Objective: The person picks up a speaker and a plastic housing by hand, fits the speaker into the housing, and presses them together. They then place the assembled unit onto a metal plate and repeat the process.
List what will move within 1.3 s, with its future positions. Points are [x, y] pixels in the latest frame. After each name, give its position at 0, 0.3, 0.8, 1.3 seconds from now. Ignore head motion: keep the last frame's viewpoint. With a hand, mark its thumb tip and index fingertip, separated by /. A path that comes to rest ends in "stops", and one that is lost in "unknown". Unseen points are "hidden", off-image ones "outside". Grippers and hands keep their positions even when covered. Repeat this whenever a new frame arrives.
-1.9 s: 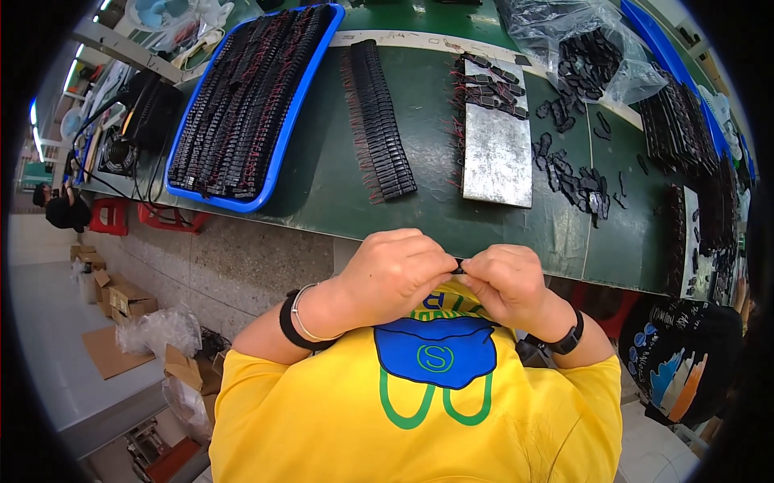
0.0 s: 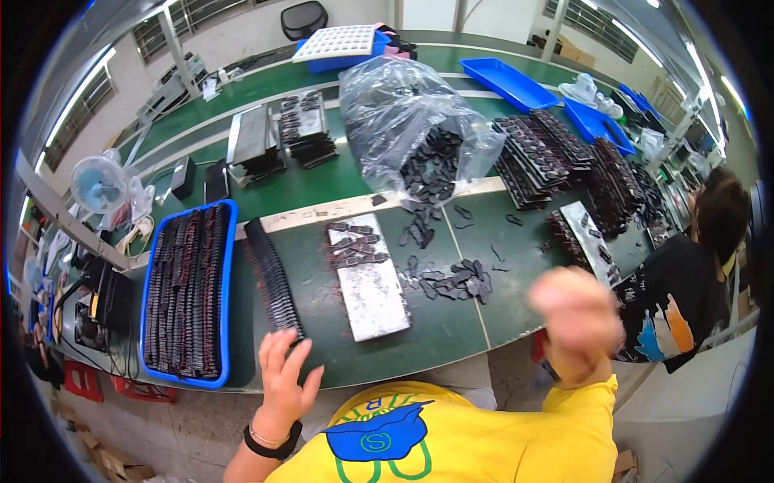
left hand: [316, 365]/[312, 343] [332, 374]/[331, 356] [347, 374]/[336, 341] [337, 406]/[332, 383]

